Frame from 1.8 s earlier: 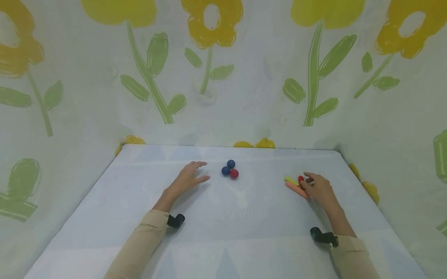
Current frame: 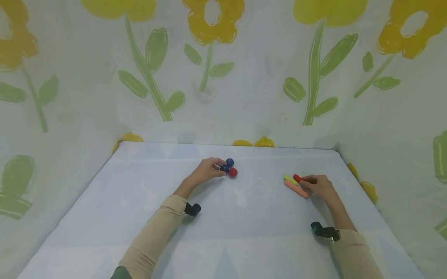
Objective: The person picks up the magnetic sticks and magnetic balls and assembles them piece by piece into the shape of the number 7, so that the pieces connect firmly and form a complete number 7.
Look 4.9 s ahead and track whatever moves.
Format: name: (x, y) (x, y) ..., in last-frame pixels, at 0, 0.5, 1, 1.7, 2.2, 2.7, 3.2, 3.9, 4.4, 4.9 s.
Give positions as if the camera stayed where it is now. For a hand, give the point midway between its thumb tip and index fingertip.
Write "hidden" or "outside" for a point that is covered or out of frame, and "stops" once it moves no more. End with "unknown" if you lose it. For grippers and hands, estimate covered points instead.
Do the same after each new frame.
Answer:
blue magnetic ball: (225, 169) (225, 169) (225, 169) (223, 169) (223, 173) (225, 181) (227, 188) (228, 194) stops
left hand: (224, 170) (225, 171) (225, 171) (224, 170) (224, 175) (226, 184) (228, 191) (229, 196) stops

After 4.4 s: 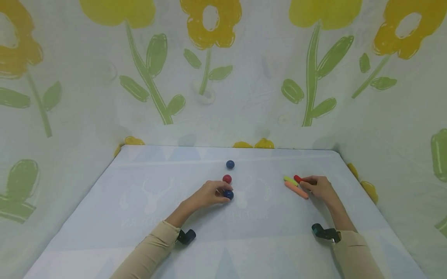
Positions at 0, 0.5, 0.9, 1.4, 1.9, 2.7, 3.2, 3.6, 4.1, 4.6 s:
red magnetic stick: (298, 179) (298, 179) (298, 180) (298, 179) (298, 176) (280, 176) (269, 184) (263, 188) (256, 192) (252, 194)
right hand: (302, 184) (302, 185) (302, 184) (302, 184) (301, 179) (283, 178) (272, 187) (264, 192) (258, 196) (253, 197)

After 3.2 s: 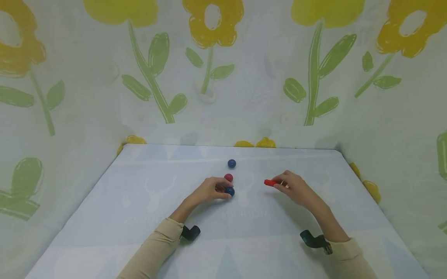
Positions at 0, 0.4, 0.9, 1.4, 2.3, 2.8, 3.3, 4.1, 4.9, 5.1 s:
red magnetic stick: (271, 183) (264, 188) (258, 191) (253, 193) (247, 193) (244, 193) stops
right hand: (273, 186) (266, 191) (260, 195) (255, 196) (248, 196) (245, 196) (244, 196) (243, 196) (243, 191) (244, 188)

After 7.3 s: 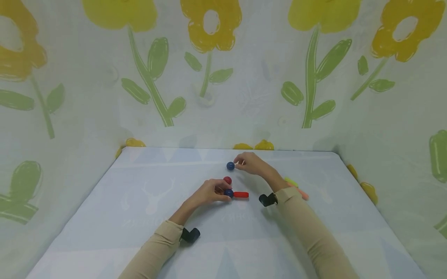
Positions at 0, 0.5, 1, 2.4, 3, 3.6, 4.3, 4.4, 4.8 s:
blue magnetic ball: (230, 166) (230, 166) (232, 166) (236, 166) (241, 167) (244, 169) (251, 178) (251, 178) (253, 181)
right hand: (233, 166) (228, 166) (228, 168) (232, 169) (238, 170) (241, 172) (248, 180) (249, 181) (251, 184)

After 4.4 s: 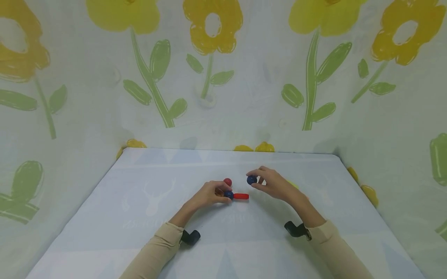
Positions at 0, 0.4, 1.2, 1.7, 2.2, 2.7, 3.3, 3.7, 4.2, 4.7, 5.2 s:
blue magnetic ball: (251, 180) (254, 183) (256, 188) (257, 192) (256, 194) (256, 195) stops
right hand: (249, 183) (251, 185) (254, 191) (254, 195) (254, 197) (253, 199) (251, 200) (251, 200) (256, 199) (267, 194) (279, 189)

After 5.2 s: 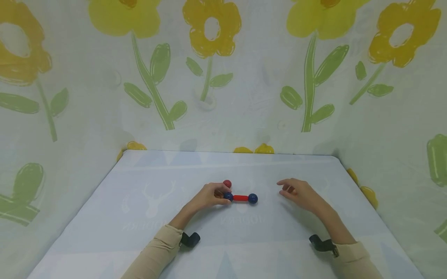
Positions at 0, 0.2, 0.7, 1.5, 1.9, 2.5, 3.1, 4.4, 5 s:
salmon-orange magnetic stick: (296, 195) (296, 195) (296, 195) (296, 195) (295, 195) (293, 195) (291, 197) (284, 201) (281, 203)
right hand: (278, 190) (282, 190) (286, 190) (289, 191) (292, 194) (291, 195) (288, 196) (282, 201) (281, 204)

